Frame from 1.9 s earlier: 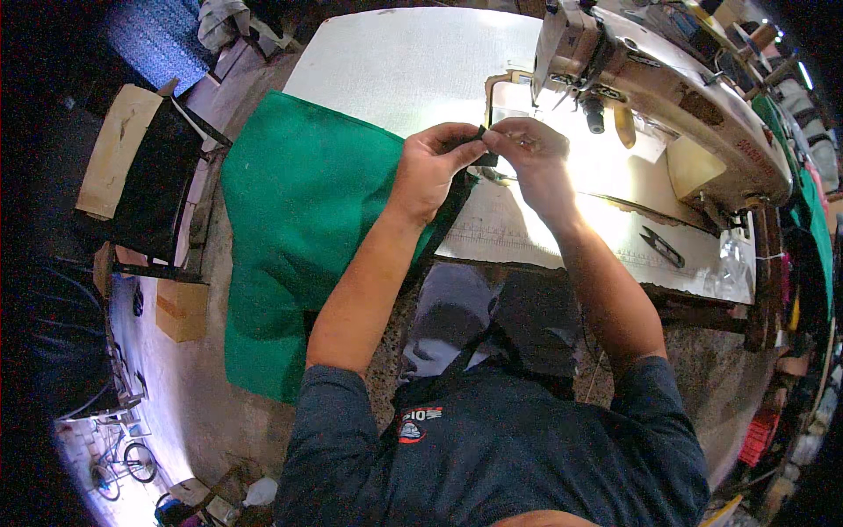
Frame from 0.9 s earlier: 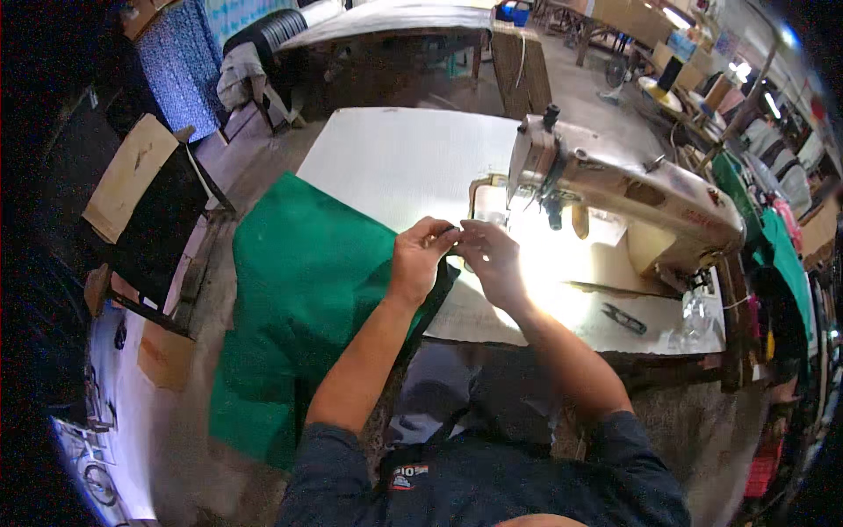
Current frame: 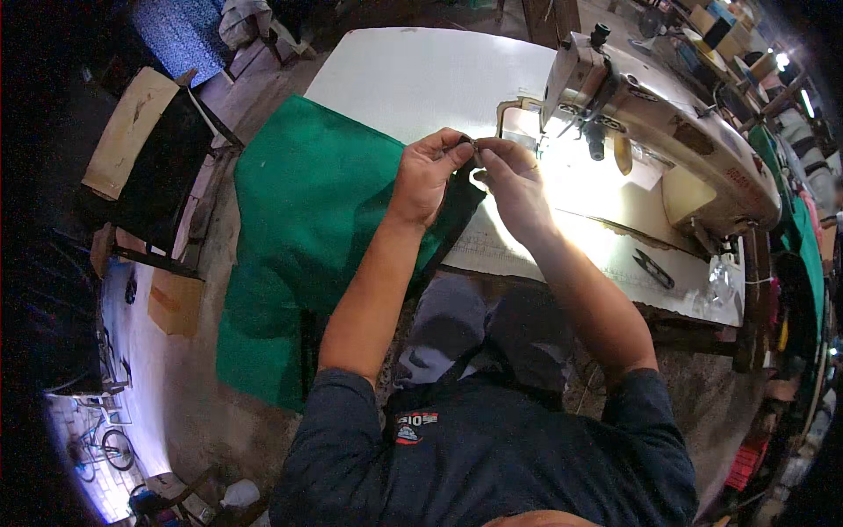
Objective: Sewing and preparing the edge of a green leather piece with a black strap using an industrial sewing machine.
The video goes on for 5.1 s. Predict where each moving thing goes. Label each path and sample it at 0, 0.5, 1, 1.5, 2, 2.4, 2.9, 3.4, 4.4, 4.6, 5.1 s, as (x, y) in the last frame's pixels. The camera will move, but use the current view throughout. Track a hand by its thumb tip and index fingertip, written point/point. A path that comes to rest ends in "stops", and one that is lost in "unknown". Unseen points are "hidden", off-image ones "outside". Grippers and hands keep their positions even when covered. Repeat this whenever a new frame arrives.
green fabric panel with black zipper: (336, 198) (337, 199) (334, 199) (336, 198) (338, 195) (340, 193) (350, 189) (429, 189) (433, 174) stops
small metal zipper slider: (473, 146) (474, 149) (475, 152) (479, 157) (481, 170) (484, 173) (496, 181) (579, 204) (572, 212) stops
left hand: (470, 148)/(476, 145) (466, 145)/(474, 142) (467, 146)/(475, 143) (471, 154)/(476, 150) (474, 164)/(478, 159) (476, 167)/(480, 162) (492, 185)/(493, 175) (567, 204)/(566, 203) (565, 213)/(567, 207) (563, 210)/(566, 204) (563, 201)/(567, 202)
right hand: (488, 152)/(479, 144) (487, 150)/(488, 144) (489, 154)/(489, 145) (490, 168)/(507, 117) (490, 180)/(502, 120) (493, 180)/(497, 129) (505, 188)/(518, 155) (581, 212)/(598, 192) (574, 221)/(588, 204) (576, 221)/(593, 197) (573, 220)/(585, 200)

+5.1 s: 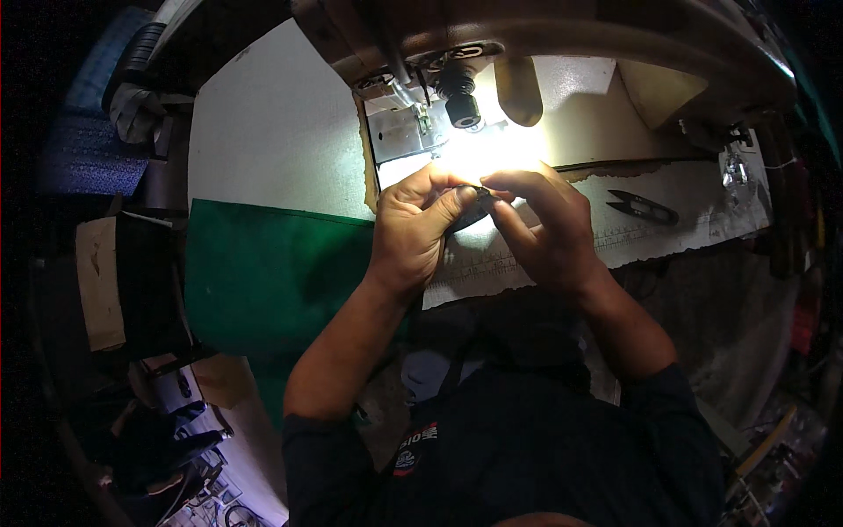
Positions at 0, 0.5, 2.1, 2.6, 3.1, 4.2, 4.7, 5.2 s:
green fabric panel with black zipper: (283, 273) (265, 300) (272, 288) stops
small metal zipper slider: (481, 192) hidden hidden (456, 185) (462, 192) (462, 196) (465, 191) (463, 189)
left hand: (466, 188)/(473, 184) (480, 190)/(486, 182) (467, 188)/(468, 184) (446, 184)/(451, 177) (447, 194)/(457, 183) (454, 196)/(464, 193) (457, 191)/(469, 186) (453, 193)/(460, 186)
right hand: (492, 206)/(492, 179) (492, 205)/(494, 162) (476, 184)/(472, 177) (482, 188)/(481, 179) (477, 203)/(493, 150) (475, 210)/(491, 165) (477, 201)/(491, 166) (473, 204)/(494, 172)

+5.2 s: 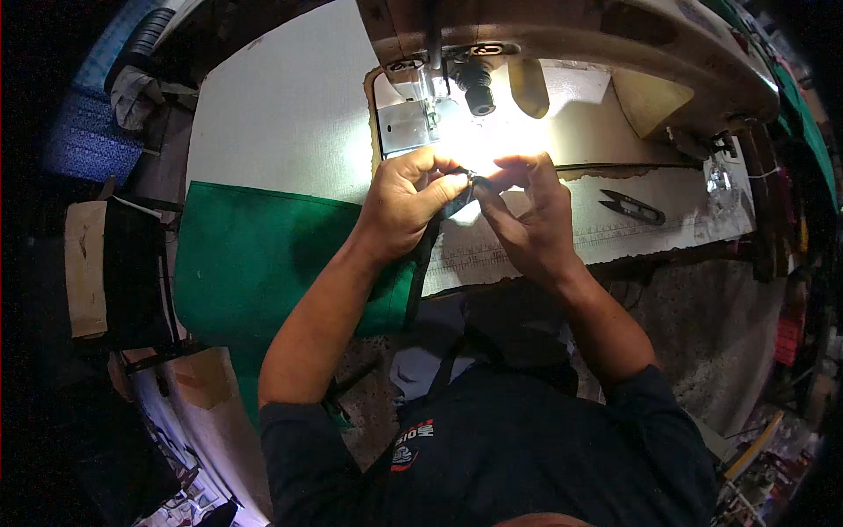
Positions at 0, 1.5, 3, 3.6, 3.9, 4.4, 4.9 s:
green fabric panel with black zipper: (277, 257) (277, 255) (276, 258) (272, 260) (263, 264) stops
left hand: (461, 181)/(466, 176) (463, 183)/(467, 182) (463, 192)/(470, 184) (459, 186)/(468, 181) (464, 186)/(472, 172) (465, 169)/(456, 167) (466, 161)/(461, 165)
right hand: (478, 193)/(500, 163) (480, 195)/(494, 166) (488, 200)/(498, 178) (485, 194)/(480, 175) (486, 195)/(497, 144) (478, 192)/(493, 150) (465, 185)/(476, 186)

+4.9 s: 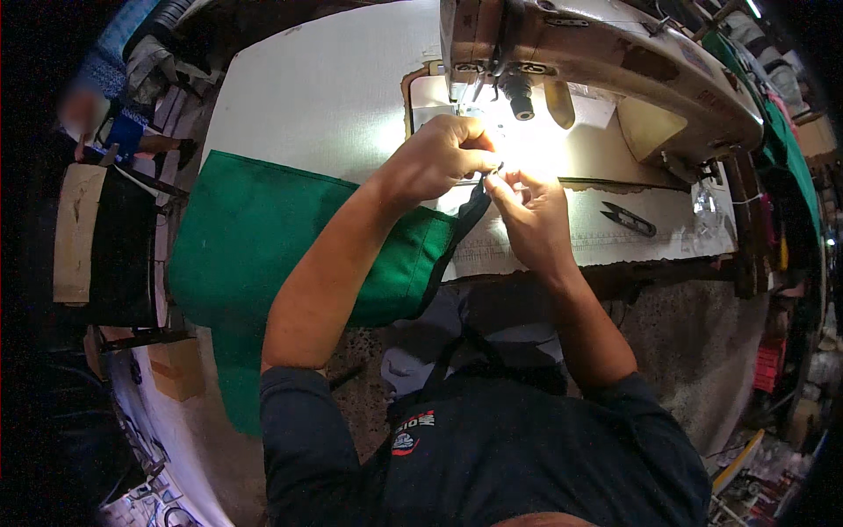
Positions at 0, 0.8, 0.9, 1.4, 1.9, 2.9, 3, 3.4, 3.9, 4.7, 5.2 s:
green fabric panel with black zipper: (283, 235) (283, 234) (281, 235) (279, 244) (277, 253) (311, 413) (331, 403) (350, 407) (363, 404) (343, 400) (350, 412)
left hand: (493, 162)/(487, 165) (498, 171)/(490, 168) (496, 169)/(491, 167) (495, 155)/(502, 156) (480, 155)/(468, 146) (128, 351)/(152, 328) (240, 337)/(241, 333) (307, 308)/(300, 325) (357, 295)/(327, 294) (321, 242)/(324, 237) (311, 248)/(315, 259)
right hand: (488, 184)/(497, 187) (487, 191)/(493, 207) (486, 193)/(492, 210) (492, 179)/(488, 156) (461, 179)/(459, 162) (267, 315)/(263, 282) (285, 300)/(277, 270) (373, 320)/(357, 316) (422, 301)/(398, 300) (342, 324)/(323, 303) (365, 335)/(340, 309)

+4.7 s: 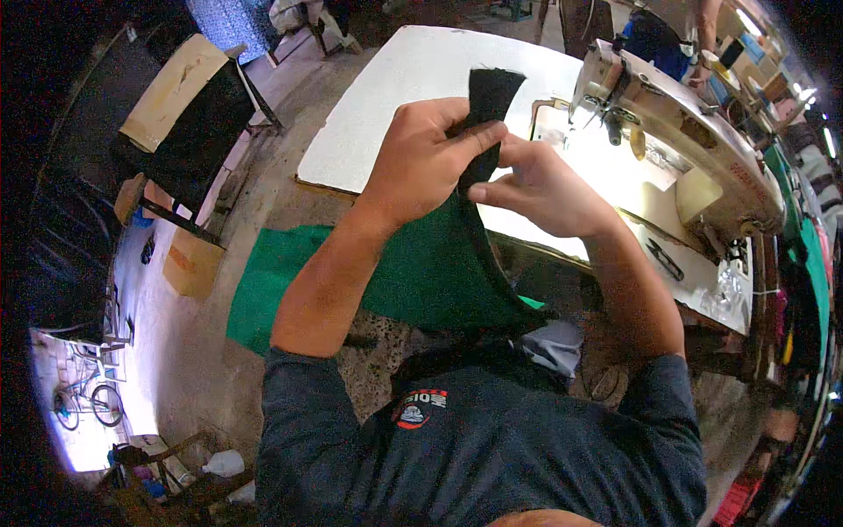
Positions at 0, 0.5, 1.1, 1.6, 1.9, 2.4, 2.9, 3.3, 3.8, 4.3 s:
green fabric panel with black zipper: (428, 263) (432, 267) (428, 236) (372, 244) (373, 271) (399, 271) (389, 266) (387, 264) (380, 274) (381, 275)
left hand: (495, 133)/(489, 139) (507, 120)/(492, 136) (423, 190)/(407, 190) (330, 219)/(322, 223) (338, 224)/(325, 232) (344, 160)/(322, 159) (336, 135)/(318, 141) (345, 140)/(326, 145) (344, 138)/(319, 145) (342, 131)/(318, 141)
right hand: (475, 192)/(464, 178) (485, 208)/(472, 189) (423, 168)/(422, 155) (323, 174)/(300, 164) (320, 185)/(313, 158) (343, 180)/(352, 159) (359, 190)/(346, 183) (373, 205)/(368, 200) (388, 247)/(386, 244) (390, 260)/(383, 254)

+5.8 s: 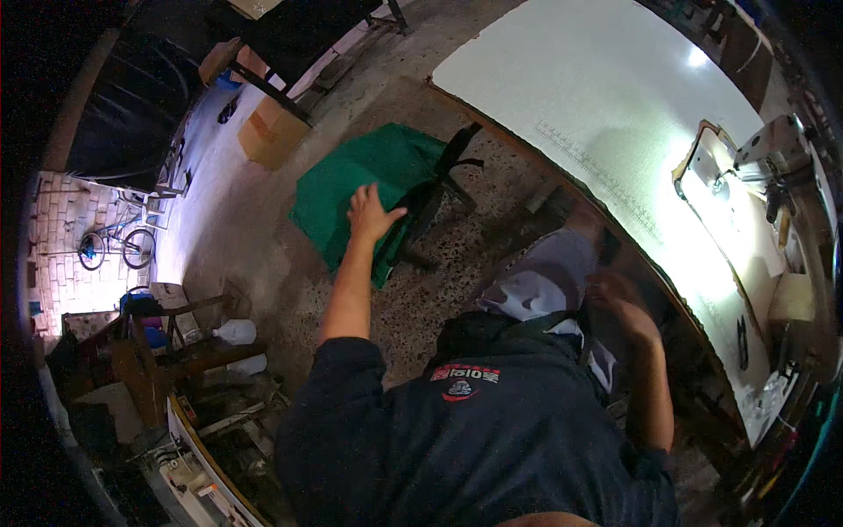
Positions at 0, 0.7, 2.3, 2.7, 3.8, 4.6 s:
green fabric panel with black zipper: (375, 191) (357, 189) stops
green fabric panel with black zipper: hidden hidden hidden (730, 102) (549, 146) (562, 137)
left hand: (401, 210)/(377, 186) (369, 217)/(359, 207) (456, 60)/(449, 51) (480, 77)/(487, 65) (678, 94)/(669, 82) (709, 82)/(705, 82)
right hand: (601, 285)/(597, 274) (677, 379)/(670, 335) unknown

